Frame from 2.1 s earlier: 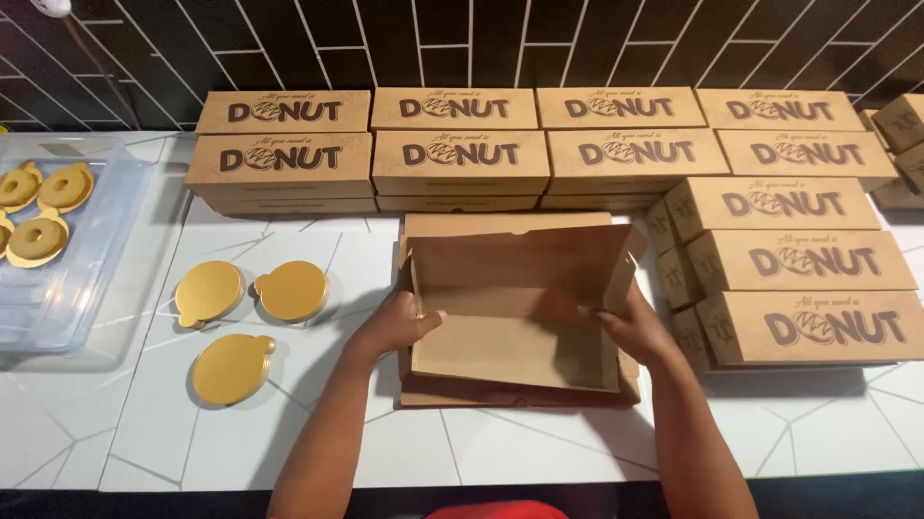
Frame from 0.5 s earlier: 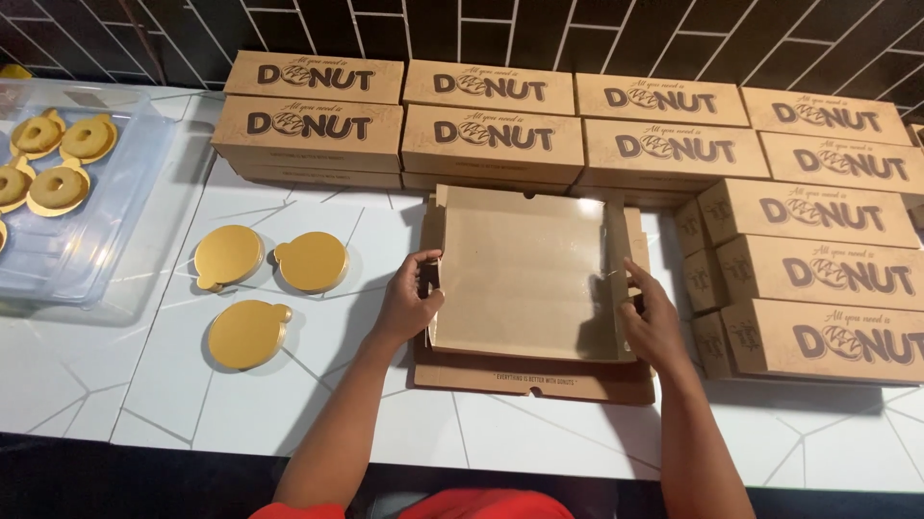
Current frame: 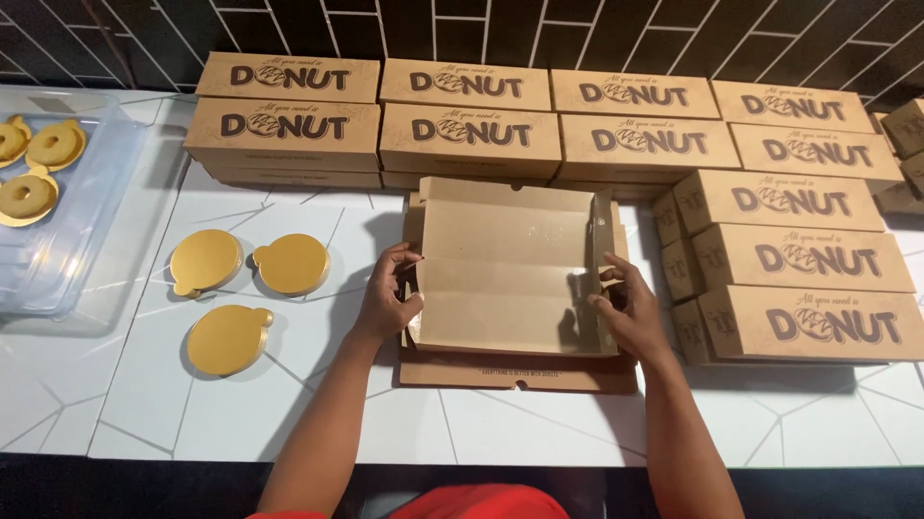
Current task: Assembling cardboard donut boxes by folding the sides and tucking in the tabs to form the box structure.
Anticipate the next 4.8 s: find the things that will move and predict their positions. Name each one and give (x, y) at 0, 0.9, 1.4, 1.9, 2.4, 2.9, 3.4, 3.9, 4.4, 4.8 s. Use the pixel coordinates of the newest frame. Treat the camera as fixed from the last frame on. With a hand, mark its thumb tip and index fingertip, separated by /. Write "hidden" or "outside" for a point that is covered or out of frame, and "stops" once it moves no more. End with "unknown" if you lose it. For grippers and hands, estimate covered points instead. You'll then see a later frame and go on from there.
brown cardboard donut box: (511, 271) (512, 283) (514, 306) (524, 281) (519, 284) (525, 303) (532, 307) (526, 310) (540, 312) (533, 304)
left hand: (415, 300)/(414, 263) (420, 313)/(419, 293) (419, 285)/(426, 273) (434, 270)/(417, 241) (441, 305)/(416, 249) (453, 333)/(414, 273) (444, 296)/(406, 263) (452, 294)/(412, 243) (438, 310)/(444, 259) (424, 298)/(434, 271)
right hand: (595, 298)/(610, 255) (589, 289)/(611, 277) (587, 322)/(600, 273) (599, 291)/(616, 247) (621, 251)/(648, 238) (614, 281)/(610, 248) (619, 304)/(612, 292) (612, 297)/(614, 283) (624, 301)/(629, 293) (625, 280)/(634, 267)

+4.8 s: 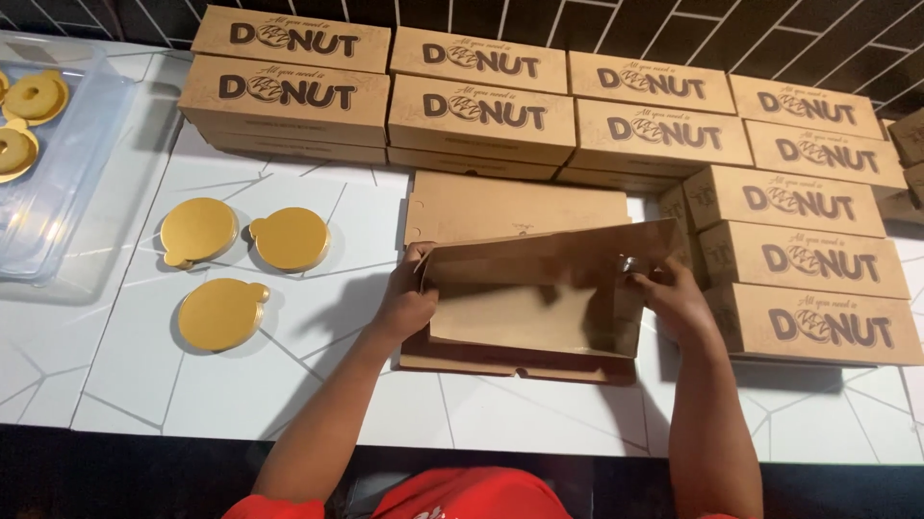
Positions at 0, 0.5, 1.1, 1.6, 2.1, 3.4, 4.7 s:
brown cardboard donut box: (537, 293) (529, 281) (528, 280) (528, 281) (532, 291) (523, 313) (524, 276)
left hand: (428, 282)/(439, 254) (425, 284)/(436, 252) (428, 283)/(441, 254) (422, 277)/(438, 252) (428, 270)/(443, 256) (519, 358)/(507, 347) (426, 278)/(419, 239)
right hand: (629, 273)/(638, 261) (624, 289)/(624, 272) (611, 277)/(622, 232) (657, 266)/(691, 250) (604, 302)/(615, 253) (625, 349)/(592, 289) (512, 375)/(496, 316)

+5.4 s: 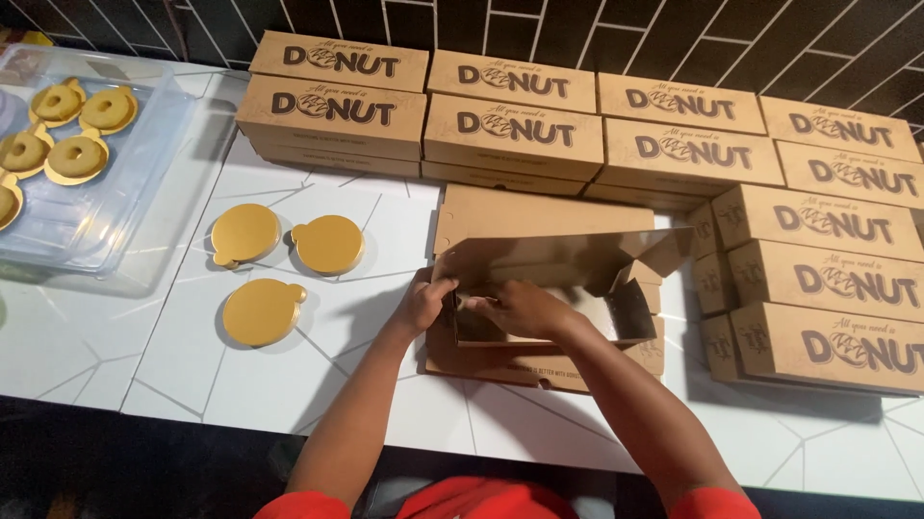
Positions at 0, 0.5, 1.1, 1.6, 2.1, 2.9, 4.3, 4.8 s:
left hand: (445, 283)/(462, 278) (446, 289)/(432, 237) (440, 303)/(439, 282) (441, 303)/(435, 281) (444, 305)/(435, 274) (448, 306)/(432, 278) (476, 347)/(461, 254) (472, 350)/(467, 263)
right hand: (472, 305)/(489, 318) (461, 296)/(462, 296) (465, 303)/(453, 302) (456, 303)/(450, 299) (458, 301)/(450, 287) (451, 313)/(450, 302) (524, 351)/(531, 333) (591, 343)/(596, 342)

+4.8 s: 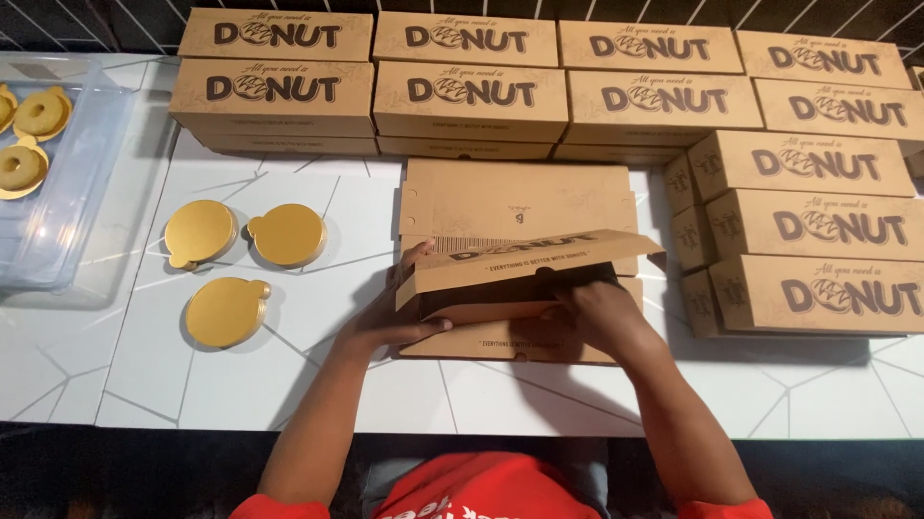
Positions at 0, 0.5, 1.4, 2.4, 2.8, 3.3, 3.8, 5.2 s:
brown cardboard donut box: (517, 280) (503, 273) (508, 274) (509, 272) (502, 268) (501, 261) (498, 262) (493, 263)
left hand: (444, 331)/(430, 242) (429, 322)/(410, 230) (432, 314)/(412, 214) (502, 296)/(497, 301) (557, 299)/(554, 313) (564, 266)/(553, 279) (572, 278)/(562, 293) (555, 307)/(545, 310)
right hand: (565, 312)/(571, 311) (564, 323)/(558, 304) (596, 271)/(595, 222) (601, 270)/(592, 227) (584, 258)/(585, 226) (595, 266)/(594, 271) (602, 262)/(595, 268) (602, 253)/(599, 261)

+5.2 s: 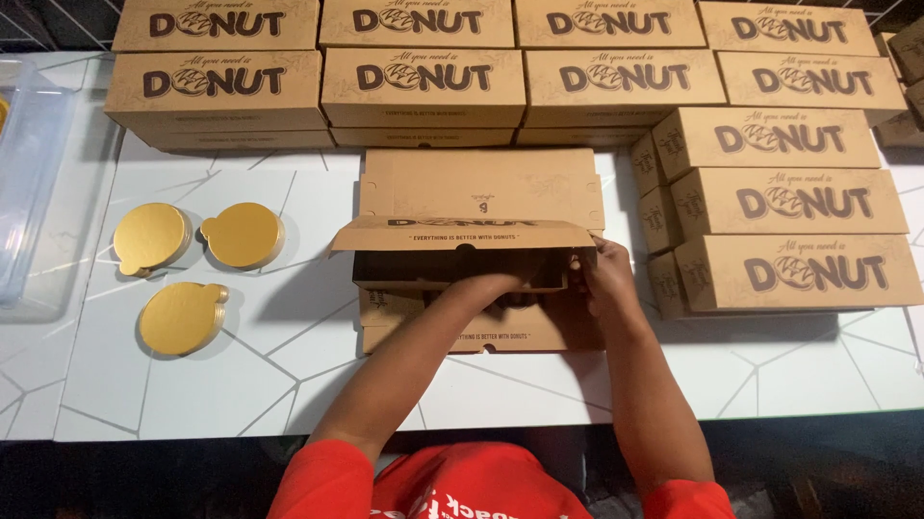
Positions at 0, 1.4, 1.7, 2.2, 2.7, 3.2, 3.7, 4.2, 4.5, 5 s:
left hand: (534, 295)/(525, 299) (534, 289)/(529, 291) (548, 285)/(538, 285) (553, 292)/(542, 298) (548, 275)/(541, 290) (453, 288)/(453, 277) (385, 251)/(381, 261) (390, 250)/(378, 265) (382, 235)/(392, 243) (393, 247)/(375, 242)
right hand: (573, 241)/(571, 249) (569, 232)/(574, 249) (575, 237)/(579, 252) (576, 238)/(575, 244) (572, 242)/(571, 244) (563, 244)/(557, 242) (575, 256)/(583, 242) (561, 269)/(578, 264) (577, 260)/(584, 265) (568, 263)/(591, 241)

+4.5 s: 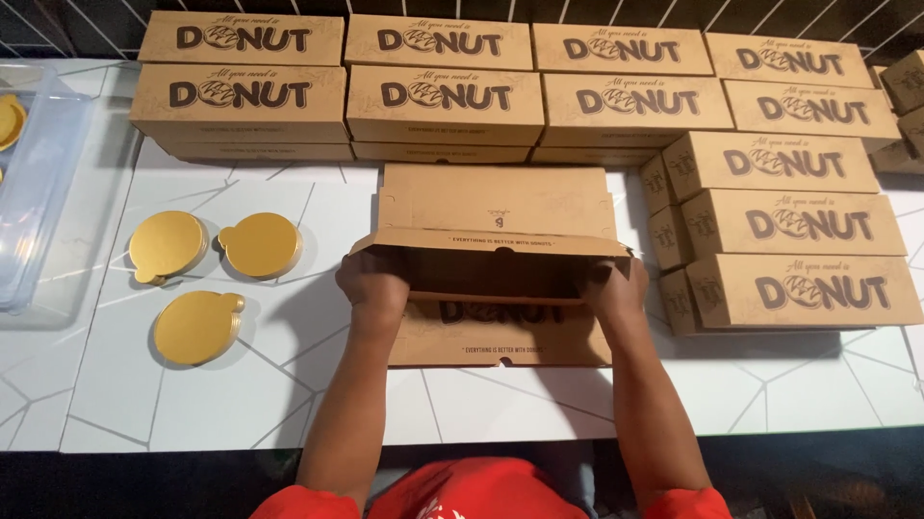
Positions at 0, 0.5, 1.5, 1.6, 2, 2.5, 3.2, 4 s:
left hand: (393, 246)/(403, 255) (405, 259)/(386, 254) (431, 285)/(399, 230) (432, 287)/(403, 236) (430, 293)/(407, 244) (433, 297)/(404, 229) (419, 285)/(399, 240) (432, 295)/(418, 222)
right hand: (589, 275)/(595, 280) (581, 278)/(602, 257) (550, 302)/(569, 260) (546, 301)/(570, 261) (547, 306)/(582, 254) (564, 304)/(584, 272) (577, 310)/(587, 272) (619, 276)/(625, 240)

